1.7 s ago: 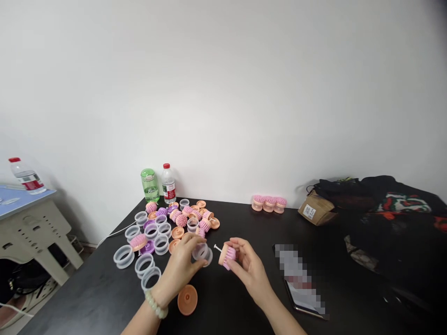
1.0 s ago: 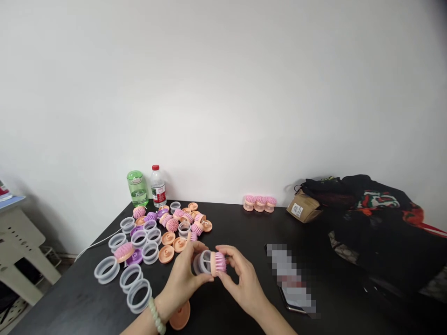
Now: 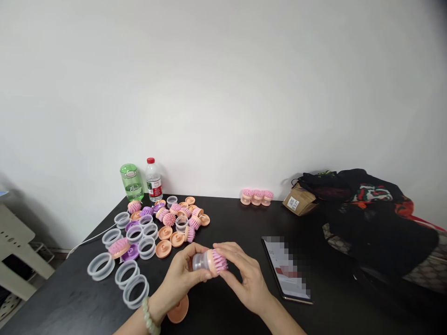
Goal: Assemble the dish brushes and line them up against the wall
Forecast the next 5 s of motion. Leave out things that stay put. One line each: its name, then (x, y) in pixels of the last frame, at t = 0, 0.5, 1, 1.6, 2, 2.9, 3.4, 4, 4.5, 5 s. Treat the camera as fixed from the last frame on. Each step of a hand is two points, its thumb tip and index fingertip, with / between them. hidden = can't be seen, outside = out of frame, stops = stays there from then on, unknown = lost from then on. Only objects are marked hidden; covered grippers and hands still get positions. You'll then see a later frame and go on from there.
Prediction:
clear plastic brush body: (201, 262) (202, 268) (208, 263) (208, 259) (207, 259) (200, 268) (195, 272) (200, 271) (210, 260) (208, 264)
peach round cap: (163, 248) (163, 248) (163, 248) (163, 248) (163, 248) (163, 248) (163, 248) (163, 248) (163, 248) (175, 249)
left hand: (215, 274)/(211, 258) (209, 254)/(210, 264) (214, 279)/(212, 249) (207, 254)/(207, 250) (213, 266)/(209, 257) (211, 276)/(206, 259) (206, 277)/(200, 263) (212, 275)/(207, 259) (205, 266)/(199, 239) (165, 253)/(165, 242)
right hand: (222, 268)/(214, 250) (218, 269)/(212, 251) (220, 246)/(216, 256) (219, 249)/(218, 250) (217, 253)/(219, 248) (210, 272)/(214, 252) (207, 272)/(214, 252) (209, 275)/(212, 255) (219, 266)/(218, 250) (218, 263)/(216, 250)

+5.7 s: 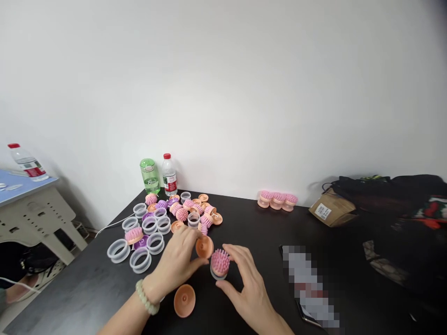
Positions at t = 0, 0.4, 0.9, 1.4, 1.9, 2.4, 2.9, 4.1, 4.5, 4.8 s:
pink bristle brush head: (220, 262) (210, 268) (201, 249) (204, 254) (201, 255) (209, 269) (206, 264) (226, 239) (246, 207) (251, 195)
clear plastic brush body: (219, 274) (210, 277) (214, 258) (218, 261) (214, 260) (224, 275) (221, 266) (228, 250) (246, 214) (250, 201)
peach round cap: (204, 247) (222, 264) (239, 255) (228, 265) (223, 262) (231, 279) (229, 269) (229, 256) (246, 217) (248, 203)
left hand: (204, 253)/(204, 243) (228, 291)/(222, 258) (214, 262)/(208, 240) (219, 267)/(211, 249) (218, 263)/(212, 249) (228, 296)/(218, 262) (225, 284)/(216, 258) (210, 265)/(216, 240) (206, 267)/(218, 245) (199, 268)/(220, 248)
right hand: (219, 277)/(223, 249) (220, 271)/(221, 251) (230, 260)/(239, 247) (220, 287)/(226, 251) (224, 274)/(223, 248) (229, 257)/(226, 277) (227, 258)/(218, 269) (228, 253)/(228, 245) (244, 213)/(249, 211) (250, 206)/(255, 204)

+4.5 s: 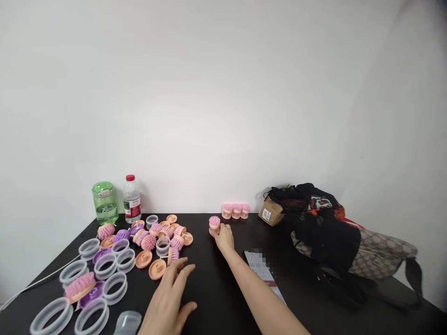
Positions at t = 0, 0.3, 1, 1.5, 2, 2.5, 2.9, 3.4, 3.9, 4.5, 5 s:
pink bristle brush head: (214, 222) (217, 211) stops
clear plastic brush body: (214, 230) (217, 216) stops
peach round cap: (215, 233) (215, 219) stops
pink bristle brush head: (173, 255) (173, 255) (173, 255) (184, 274) (200, 273) (208, 276) (201, 286) (198, 285) (195, 293) (204, 278) (203, 279)
clear plastic brush body: (128, 324) (128, 324) (128, 324) (128, 324) (134, 315) (188, 276) (183, 273) (182, 282) (178, 292) (187, 283) (187, 279)
left hand: (182, 298)/(193, 268) (173, 303)/(194, 271) (152, 257)/(150, 242) (151, 315)/(145, 289) (134, 312)/(142, 308) (182, 269)/(186, 260) (178, 266)/(181, 256) (184, 280)/(183, 269) (177, 261)/(179, 287) (193, 299)/(185, 274) (184, 271)/(188, 274)
right hand: (213, 229)/(216, 226) (217, 221)/(221, 219) (183, 256)/(169, 250) (186, 283)/(174, 279) (196, 286)/(195, 256) (199, 289)/(204, 260) (195, 299)/(198, 271) (193, 294)/(194, 273) (195, 294)/(187, 288) (195, 283)/(199, 272) (192, 289)/(199, 268)

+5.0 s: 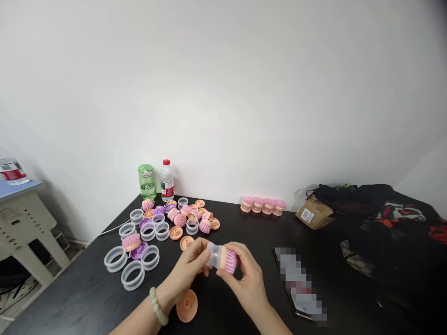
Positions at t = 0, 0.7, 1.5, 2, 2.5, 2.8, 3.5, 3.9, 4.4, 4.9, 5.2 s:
pink bristle brush head: (228, 261) (231, 258) (229, 257) (226, 259) (190, 231) (172, 218) (191, 234) (199, 247) (202, 253) stops
clear plastic brush body: (214, 256) (216, 255) (216, 255) (211, 260) (185, 241) (172, 232) (194, 248) (211, 255) (217, 259) stops
peach round cap: (186, 243) (186, 243) (186, 243) (186, 243) (186, 243) (186, 243) (206, 260) (221, 265) stops
left hand: (211, 249)/(215, 253) (217, 267)/(219, 242) (216, 261)/(214, 247) (219, 277)/(213, 256) unknown
right hand: (218, 266)/(225, 250) (221, 264)/(226, 249) (222, 263)/(226, 247) (220, 266)/(225, 245) (216, 257)/(214, 245) (193, 259)/(189, 240) (208, 271)/(203, 250) (221, 277)/(221, 245) (217, 269)/(224, 253) (218, 276)/(223, 250) (219, 276)/(221, 252)

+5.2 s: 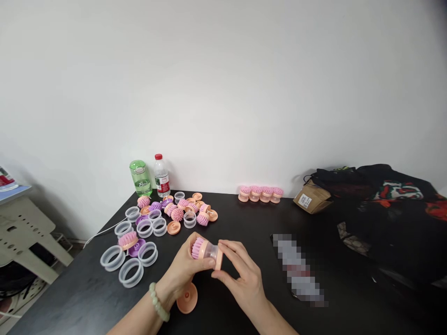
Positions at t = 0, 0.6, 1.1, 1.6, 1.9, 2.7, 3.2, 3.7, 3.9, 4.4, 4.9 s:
pink bristle brush head: (199, 248) (200, 251) (204, 256) (202, 251) (201, 249) (206, 258) (200, 248) (203, 252) (200, 248) stops
clear plastic brush body: (212, 254) (209, 261) (217, 262) (217, 254) (215, 253) (219, 261) (214, 252) (218, 257) (214, 252) stops
left hand: (218, 261)/(206, 250) (213, 248)/(211, 260) (223, 278)/(213, 249) (219, 266)/(208, 245) (220, 265)/(207, 242) (221, 268)/(215, 252) (217, 261)/(207, 240) (220, 269)/(210, 245) (218, 263)/(206, 241) (215, 257)/(206, 239) (216, 260)/(205, 244)
right hand: (215, 270)/(217, 246) (222, 268)/(212, 257) (223, 249)/(217, 259) (230, 243)/(216, 245) (223, 248)/(213, 248) (222, 246)/(218, 268) (225, 246)/(214, 242) (228, 243)/(215, 266) (224, 250)/(215, 242) (220, 254)/(214, 248) (216, 261)/(216, 242)

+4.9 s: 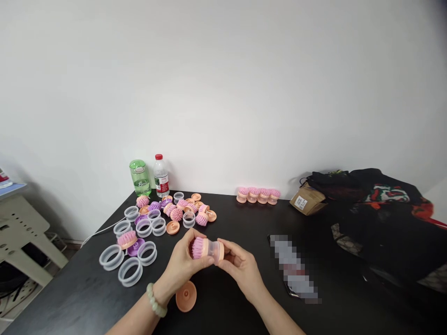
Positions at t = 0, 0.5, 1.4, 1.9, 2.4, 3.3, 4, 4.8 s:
pink bristle brush head: (200, 248) (200, 250) (202, 252) (203, 252) (205, 252) (162, 223) (192, 240) (202, 247)
clear plastic brush body: (214, 250) (215, 253) (215, 255) (224, 262) (221, 255) (176, 217) (205, 245) (215, 254)
peach round cap: (221, 252) (221, 254) (224, 256) (232, 264) (230, 257) (204, 249) (204, 243) (204, 235)
peach round cap: (186, 296) (186, 296) (186, 296) (186, 296) (186, 296) (186, 296) (215, 255) (223, 255)
left hand: (216, 258)/(205, 243) (218, 265)/(206, 246) (219, 266)/(209, 249) (216, 267)/(225, 262) (214, 255)/(210, 230) (167, 214)/(169, 217) (200, 238)/(196, 236) (214, 256)/(204, 248)
right hand: (216, 260)/(215, 241) (215, 263)/(215, 240) (225, 266)/(220, 242) (227, 246)/(228, 272) (228, 248)/(227, 260) (206, 259)/(199, 239) (222, 264)/(215, 235) (218, 266)/(222, 245)

